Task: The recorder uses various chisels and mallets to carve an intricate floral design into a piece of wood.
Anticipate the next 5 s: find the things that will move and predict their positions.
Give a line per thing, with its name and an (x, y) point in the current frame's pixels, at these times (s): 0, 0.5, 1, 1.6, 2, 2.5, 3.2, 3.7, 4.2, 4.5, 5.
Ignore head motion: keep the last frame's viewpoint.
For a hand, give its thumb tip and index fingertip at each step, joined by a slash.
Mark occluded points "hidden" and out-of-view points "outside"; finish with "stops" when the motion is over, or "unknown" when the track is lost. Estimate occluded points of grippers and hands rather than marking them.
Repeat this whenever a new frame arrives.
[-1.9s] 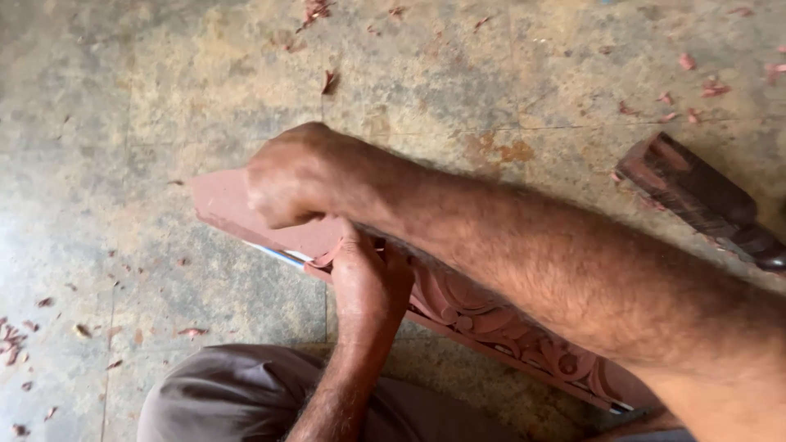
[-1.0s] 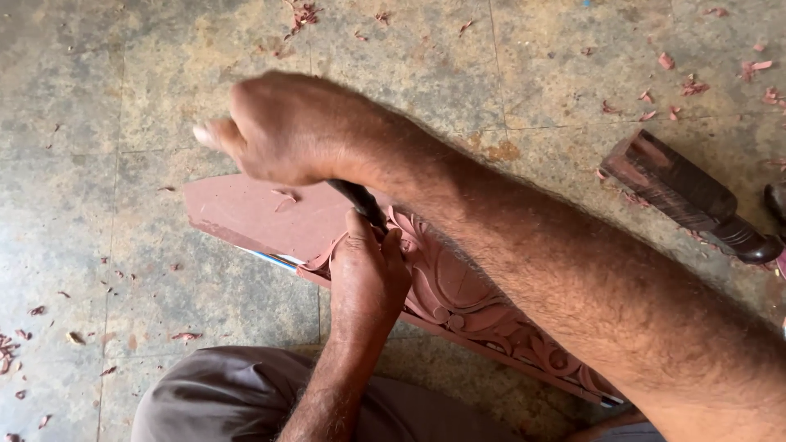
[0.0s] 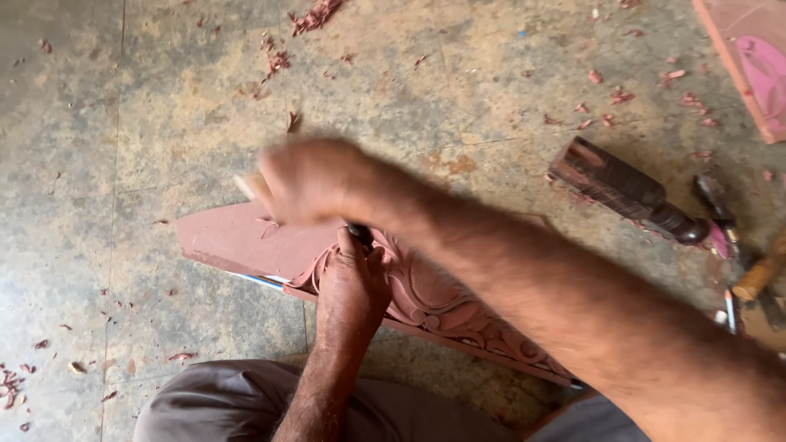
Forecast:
black-handled carving chisel: (364, 238) (367, 236) (402, 234) (452, 249) (451, 247) (448, 243) (445, 245) (447, 248) (455, 205) (504, 250) (508, 285)
left hand: (376, 256)/(354, 236) (382, 261)/(365, 243) (354, 272)/(346, 247) (426, 255)/(449, 261) (413, 255)/(438, 265) (411, 255)/(439, 266) (409, 258)/(439, 264) (410, 258)/(440, 267) (403, 304)/(371, 257) (392, 297)/(383, 281) (375, 296)/(377, 276)
right hand: (265, 198)/(295, 209) (232, 129)/(284, 165) (420, 232)/(425, 238) (463, 263)/(447, 242) (472, 256)/(452, 241) (470, 249)/(451, 240) (463, 251)/(442, 241) (467, 259)/(448, 246) (478, 227)/(462, 206) (523, 268)/(510, 241) (527, 310)/(518, 277)

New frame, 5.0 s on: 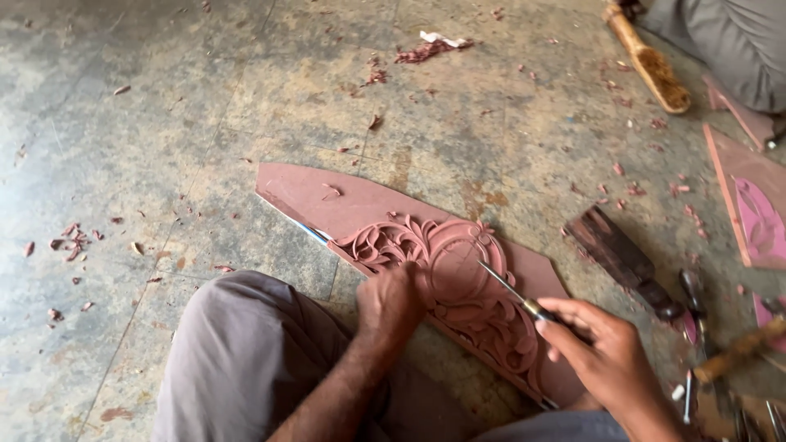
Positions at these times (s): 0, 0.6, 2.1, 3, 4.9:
black-handled carving chisel: (532, 307) (530, 307) (526, 304) (596, 275) (568, 250)
left hand: (407, 288)/(414, 273) (379, 300)/(407, 264) unknown
right hand: (543, 331)/(541, 304) (536, 325)/(538, 306) (534, 315)/(533, 305) (606, 290)/(603, 278) (561, 259)/(556, 259)

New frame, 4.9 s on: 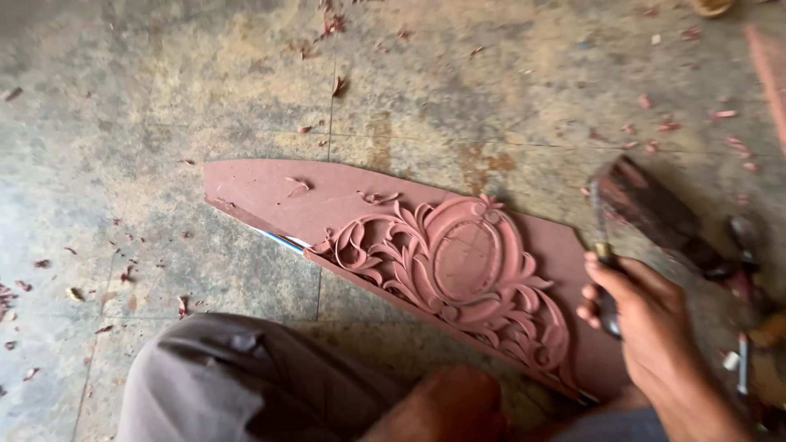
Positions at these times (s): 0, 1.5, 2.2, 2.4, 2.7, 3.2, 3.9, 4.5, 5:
black-handled carving chisel: (603, 254) (595, 298) (562, 332) (558, 338) (581, 354) (474, 347) (413, 244) (408, 241) (412, 236)
pink wooden panel with floral carving: (420, 249) (430, 251) (436, 235) (443, 231) (474, 248) (464, 263) stops
right hand: (595, 268)/(588, 266) (589, 318)/(607, 310) (555, 352)/(572, 345) (554, 359)/(565, 355) (565, 373)/(583, 367) (489, 363)/(485, 345) (379, 180)/(407, 180) (335, 152)/(368, 200) (346, 153)/(369, 198)

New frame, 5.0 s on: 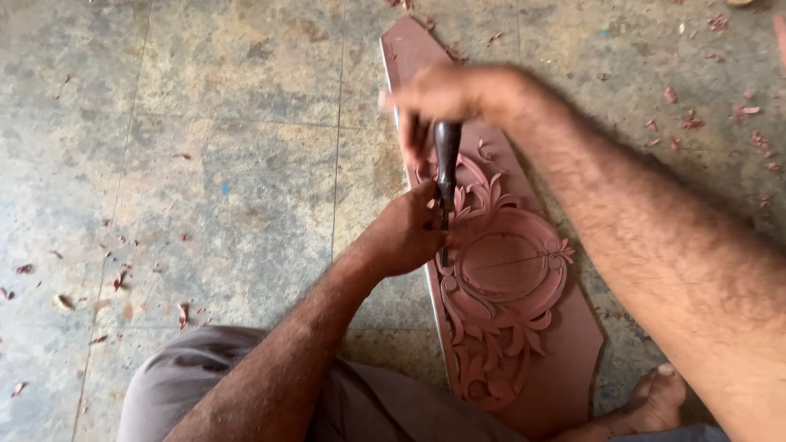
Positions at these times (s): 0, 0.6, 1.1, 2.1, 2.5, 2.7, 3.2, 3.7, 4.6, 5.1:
black-handled carving chisel: (446, 193) (446, 184) (452, 194) (455, 195) (530, 234) (638, 264) (623, 287) (631, 293) (584, 276) (572, 269)
left hand: (456, 238)/(448, 201) (457, 230)/(450, 188) (460, 232)/(452, 200) (455, 235)/(460, 196) (458, 242)/(445, 230) (458, 258)/(439, 228) (457, 246)/(439, 223) (452, 370)/(436, 356) (471, 323)/(449, 304) (472, 320)/(446, 278)
right hand: (385, 102)/(407, 151) (386, 89)/(407, 141) (396, 134)/(420, 173) (398, 117)/(420, 161) (530, 210)/(552, 229) (663, 264)/(654, 280) (620, 311)/(609, 308) (622, 313)/(612, 309) (567, 300)/(587, 292) (564, 289)/(578, 286)

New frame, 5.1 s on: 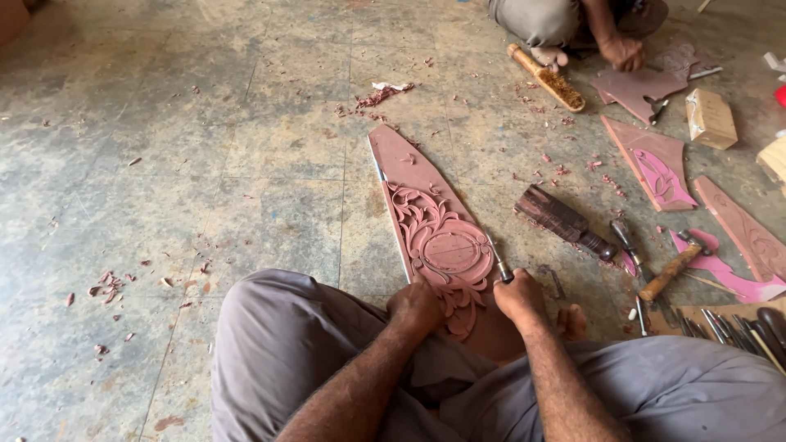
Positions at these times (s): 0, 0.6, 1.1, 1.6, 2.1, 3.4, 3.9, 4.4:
black-handled carving chisel: (502, 266) (493, 265) (489, 270) (489, 269) (485, 275) (482, 272) (513, 257) (533, 251)
left hand: (436, 307)/(414, 282) (434, 291)/(406, 270) (434, 307)/(403, 274) (440, 309)/(417, 296) (436, 311)/(420, 302) unknown
right hand: (499, 281)/(511, 280) (490, 281)/(501, 283) (483, 284)/(496, 284) (485, 287)/(496, 284) (481, 292)/(498, 284) (483, 288)/(490, 284) (505, 269)/(511, 272) (530, 269)/(534, 270)

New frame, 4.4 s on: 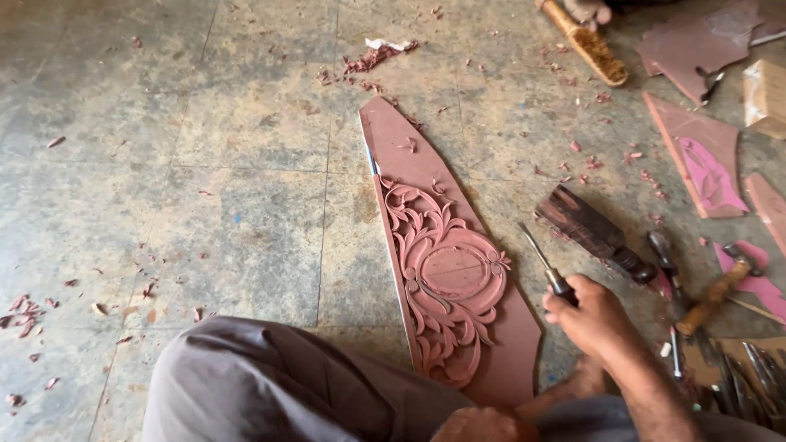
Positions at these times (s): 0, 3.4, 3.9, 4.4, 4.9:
black-handled carving chisel: (553, 275) (520, 271) (513, 275) stops
left hand: (500, 428)/(490, 436) outside/(527, 438) unknown
right hand: (546, 297)/(551, 297) (524, 294)/(535, 287) (516, 294)/(525, 287) stops

